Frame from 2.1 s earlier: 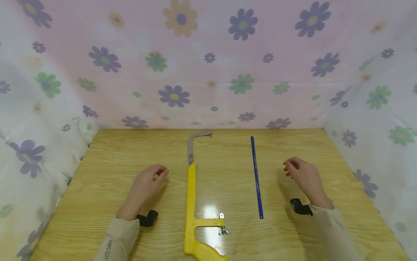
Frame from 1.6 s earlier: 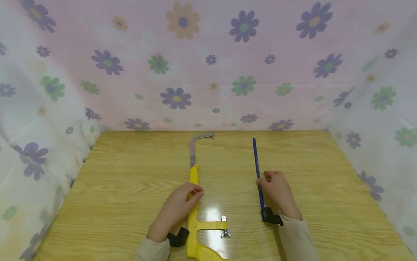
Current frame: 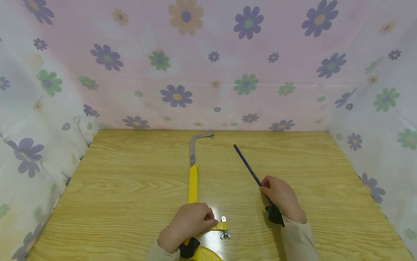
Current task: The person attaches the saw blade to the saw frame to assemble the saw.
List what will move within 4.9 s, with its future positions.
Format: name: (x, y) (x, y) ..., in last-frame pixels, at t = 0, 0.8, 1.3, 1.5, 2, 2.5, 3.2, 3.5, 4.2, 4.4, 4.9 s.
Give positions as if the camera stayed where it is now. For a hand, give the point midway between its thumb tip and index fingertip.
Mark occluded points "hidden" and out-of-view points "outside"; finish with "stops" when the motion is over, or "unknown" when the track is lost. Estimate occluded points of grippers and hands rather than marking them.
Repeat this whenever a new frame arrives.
blue saw blade: (257, 179) (232, 177) (221, 177) (220, 176) stops
right hand: (265, 188) (236, 179) (225, 178) (224, 177) (223, 177) (222, 188) (227, 213) stops

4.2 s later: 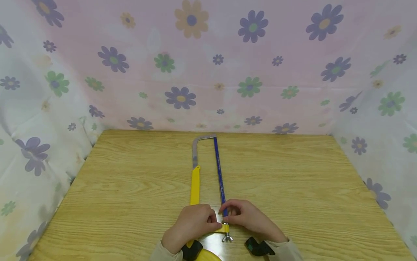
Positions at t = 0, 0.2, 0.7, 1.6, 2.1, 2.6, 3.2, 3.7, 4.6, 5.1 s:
right hand: (226, 216) (225, 216) (226, 216) (236, 235) (235, 243) (233, 243) stops

